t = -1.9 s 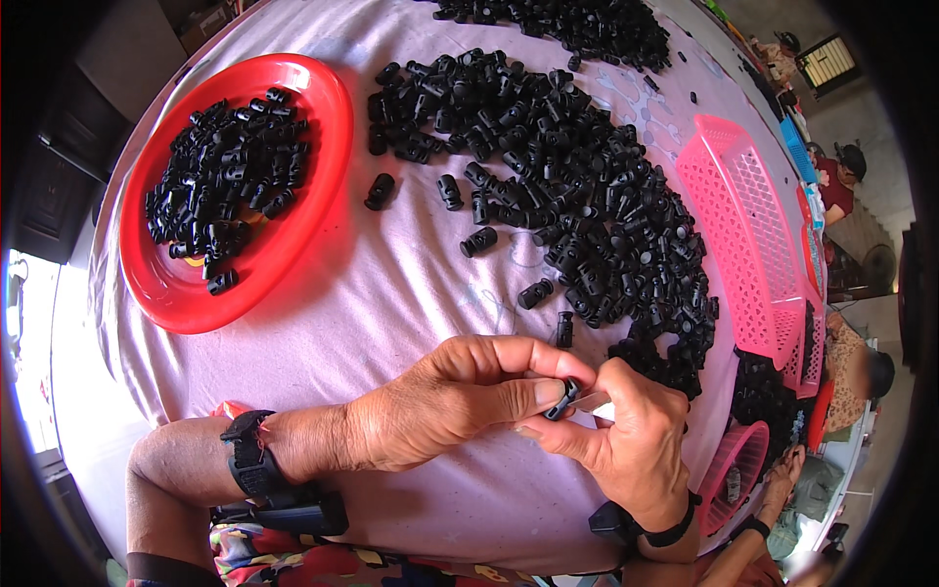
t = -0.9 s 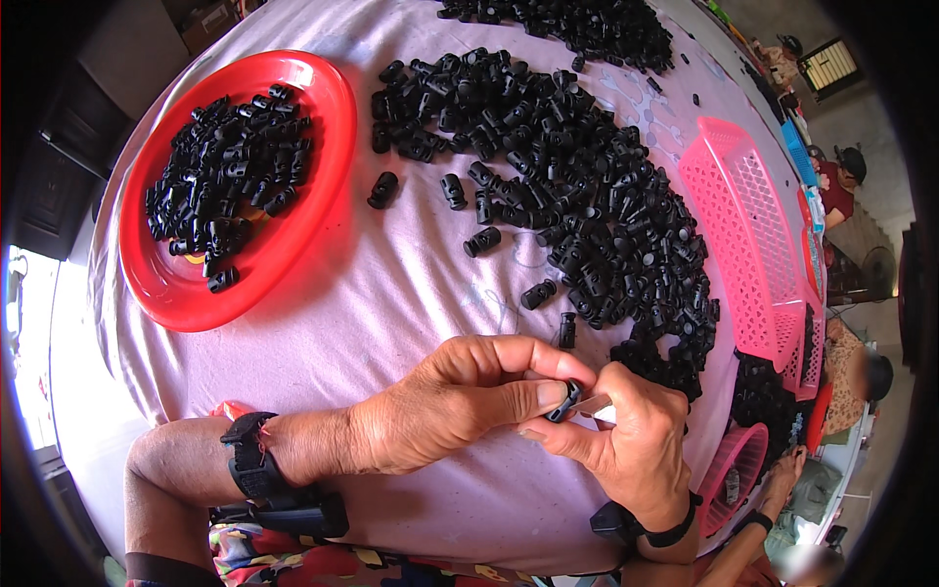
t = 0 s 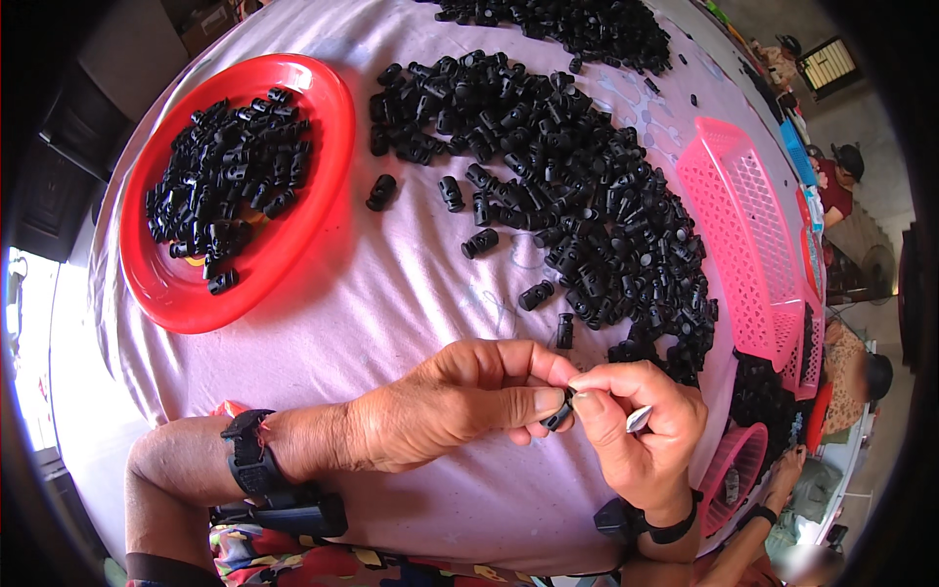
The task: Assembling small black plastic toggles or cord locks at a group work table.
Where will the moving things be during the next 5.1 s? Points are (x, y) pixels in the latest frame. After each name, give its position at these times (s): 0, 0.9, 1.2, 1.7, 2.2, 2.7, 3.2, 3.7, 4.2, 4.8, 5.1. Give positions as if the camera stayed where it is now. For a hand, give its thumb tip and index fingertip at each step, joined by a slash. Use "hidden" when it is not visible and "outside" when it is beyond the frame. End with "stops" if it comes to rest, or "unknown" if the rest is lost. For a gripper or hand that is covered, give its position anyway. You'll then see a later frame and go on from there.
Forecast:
small white-handled blade: (637, 420) (631, 425) (638, 423) (614, 416) (606, 412) (606, 413) (600, 414) (605, 414) (602, 412) (626, 427) (632, 427)
left hand: (556, 397)/(578, 384) (550, 415)/(580, 387) (546, 414)/(579, 380) (547, 411)/(580, 375) (552, 414)/(583, 383) (555, 409)/(586, 383) (553, 414)/(584, 389) (554, 413)/(585, 387) (555, 409)/(583, 386) (541, 399)/(572, 376) (553, 408)/(580, 387)
right hand: (574, 403)/(581, 372) (582, 398)/(584, 381) (586, 396)/(590, 375) (540, 439)/(594, 406) (533, 437)/(600, 409) (535, 432)/(606, 415) (533, 433)/(597, 418) (534, 432)/(602, 416) (535, 430)/(598, 415) (573, 409)/(584, 366) (582, 410)/(590, 382)

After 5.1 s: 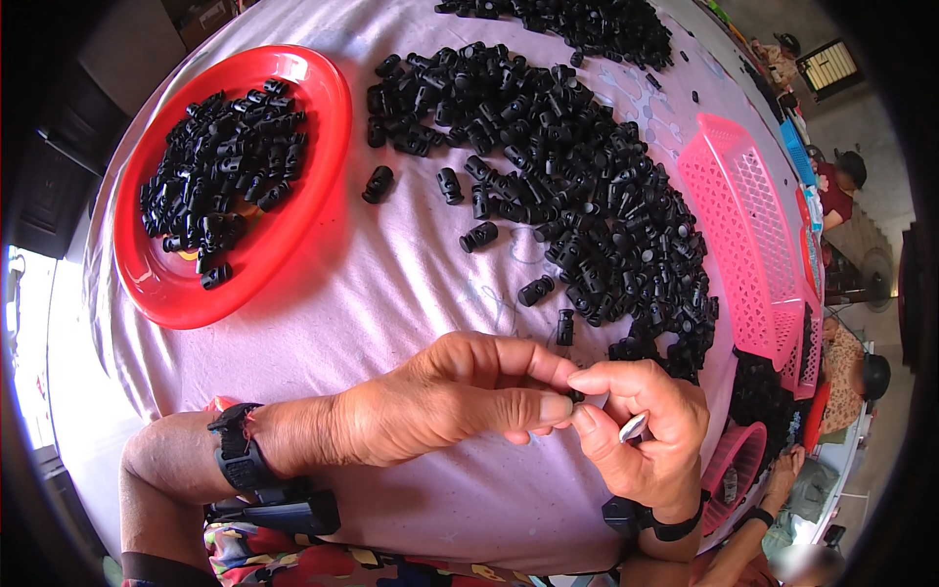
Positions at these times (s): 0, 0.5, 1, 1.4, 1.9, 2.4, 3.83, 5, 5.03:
black plastic cord lock: (575, 399) (567, 402) (569, 404) (571, 403) (569, 406) (570, 405) (568, 404) (632, 356) (627, 355)
small white-handled blade: (632, 427) (638, 424) (640, 425) (614, 415) (604, 410) (605, 412) (598, 413) (667, 387) (661, 384)
left hand: (551, 407)/(580, 385) (543, 414)/(580, 382) (545, 408)/(574, 389) (548, 407)/(578, 388) (548, 411)/(575, 391) (548, 407)/(574, 389) (547, 406)/(573, 388) outside outside
right hand: (581, 409)/(590, 380) (588, 401)/(590, 377) (582, 401)/(588, 377) (531, 437)/(599, 405) (529, 435)/(598, 406) (532, 429)/(605, 413) (525, 432)/(604, 415) (595, 383)/(635, 329) (595, 381)/(634, 329)

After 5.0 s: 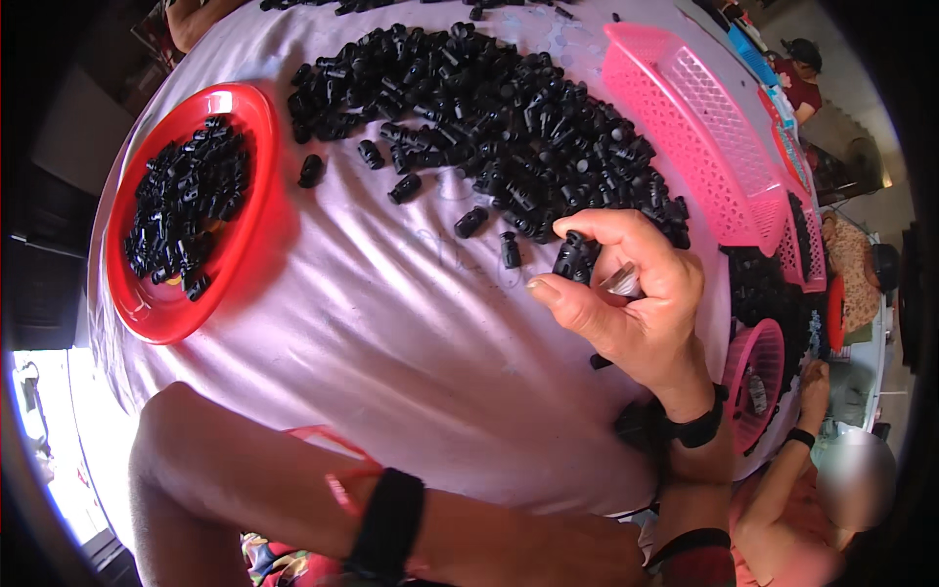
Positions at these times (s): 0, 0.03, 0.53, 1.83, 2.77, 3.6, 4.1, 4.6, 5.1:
black plastic cord lock: (574, 257) (570, 258) (590, 266) (604, 271) (607, 264) (623, 271) (619, 272) (593, 261) (610, 269)
small white-handled blade: (621, 280) (614, 279) (636, 292) (653, 298) (656, 289) (672, 299) (668, 300) (646, 290) (653, 298)
left hand: (638, 571)/(629, 555) (647, 570)/(638, 553) (667, 586)/(661, 573) (613, 581)/(607, 569) (653, 566)/(648, 560) (699, 541)/(695, 537) (706, 544)/(703, 540) (693, 528)/(690, 522) (691, 542)/(689, 535)
right hand: (544, 292)/(569, 230) (545, 291)/(569, 231) (562, 289)/(586, 223) (575, 293)/(599, 226) (570, 295)/(604, 228) (589, 297)/(622, 230) (586, 292)/(615, 223) (564, 289)/(592, 223) (575, 298)/(607, 229)

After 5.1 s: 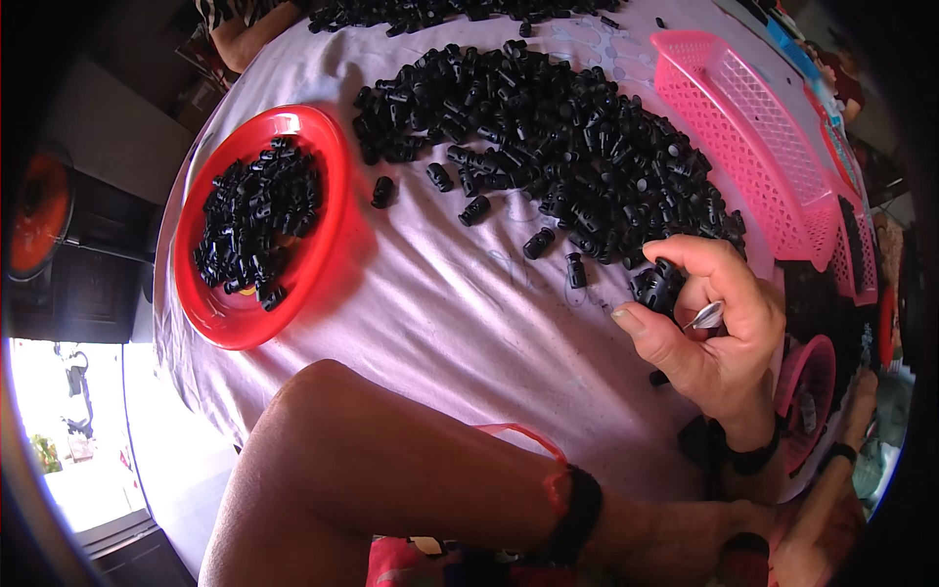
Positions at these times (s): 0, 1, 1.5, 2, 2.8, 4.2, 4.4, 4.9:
black plastic cord lock: (665, 288) (625, 304) (587, 291) (593, 295) (594, 301) (607, 324) stops
small white-handled blade: (706, 317) (681, 328) (669, 339) (645, 373) (655, 368) (644, 329) stops
left hand: (728, 560)/(727, 553) (599, 280)/(584, 281) (569, 284)/(595, 296) (579, 283)/(600, 297) (576, 294)/(604, 296) (587, 324)/(613, 313) (586, 324)/(614, 315) (590, 314)/(614, 311)
right hand: (630, 316)/(661, 247) (602, 336)/(632, 263) (588, 341)/(619, 264) (613, 326)/(612, 289) (594, 330)/(616, 291) (573, 363)/(633, 324) stops

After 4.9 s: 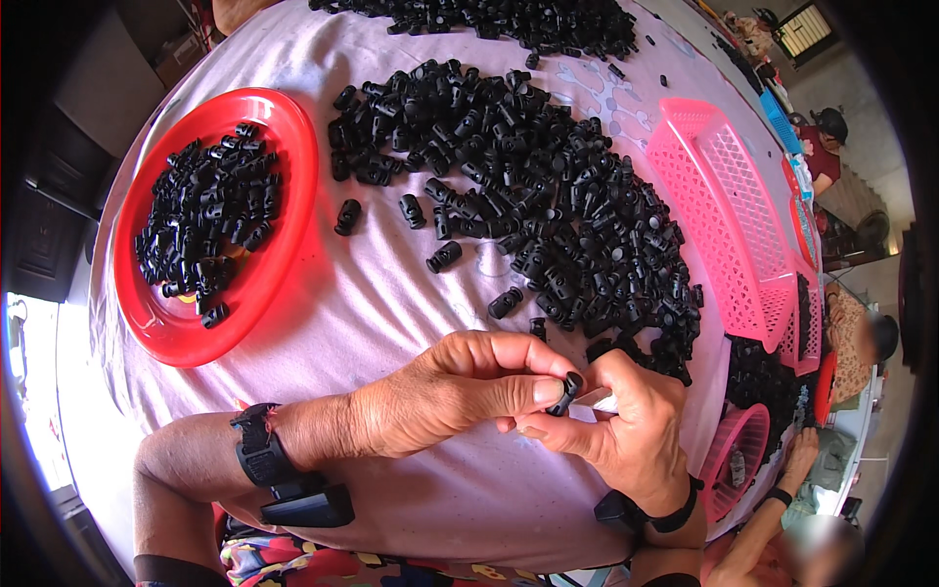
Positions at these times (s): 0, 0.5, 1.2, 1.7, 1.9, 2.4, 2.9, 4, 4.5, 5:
black plastic cord lock: (565, 393) (566, 391) (579, 368) (532, 342) (273, 191) hidden hidden hidden hidden hidden
small white-handled blade: (597, 399) (598, 400) (615, 428) (620, 445) (639, 425) (621, 406) (598, 415) (605, 438) (606, 438) (615, 427)
black plastic cord lock: (505, 302) (505, 302) (505, 302) (505, 302) (505, 302) (509, 297) (541, 360) (544, 395) (551, 388) (548, 395)
left hand: (554, 386)/(575, 382) (550, 387)/(574, 377) (563, 366)/(581, 364) (508, 336)/(514, 332) (260, 211)/(276, 201) (501, 312)/(513, 275) (537, 375)/(534, 367) (527, 386)/(552, 378) (535, 404)/(555, 388) (528, 399)/(553, 380)
right hand: (526, 422)/(592, 398) (523, 417)/(598, 404) (569, 385)/(599, 337) (570, 397)/(593, 395) (593, 383)/(614, 390) (576, 375)/(598, 379) (537, 416)/(563, 350) (532, 422)/(563, 358) (540, 416)/(565, 363) (531, 430)/(586, 377)

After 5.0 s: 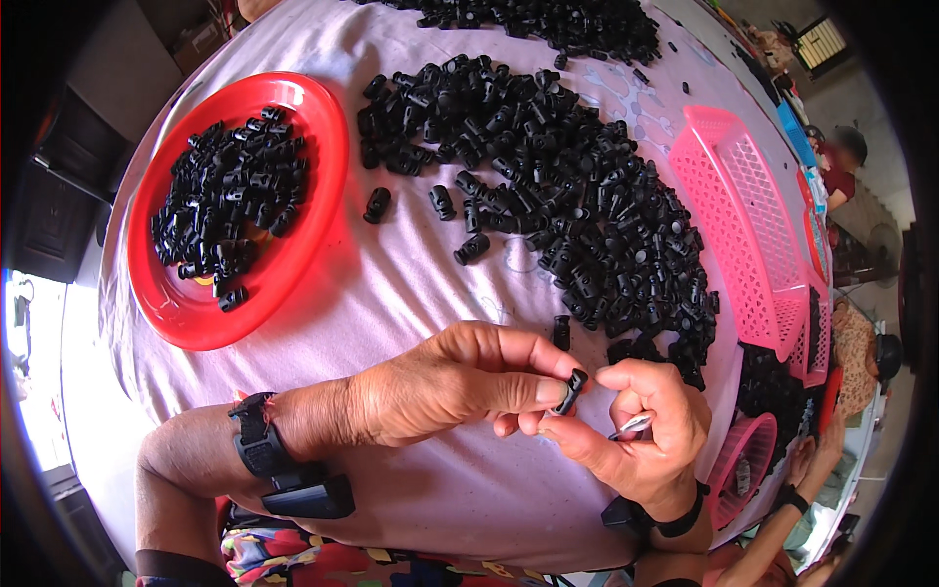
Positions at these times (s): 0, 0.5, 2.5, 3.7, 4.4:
small white-handled blade: (634, 426) (608, 403) (602, 406) (600, 409) (622, 431)
right hand: (550, 426)/(608, 375) (529, 428)/(601, 398) (532, 431)/(612, 409) (527, 435)/(610, 412) (566, 415)/(596, 370)

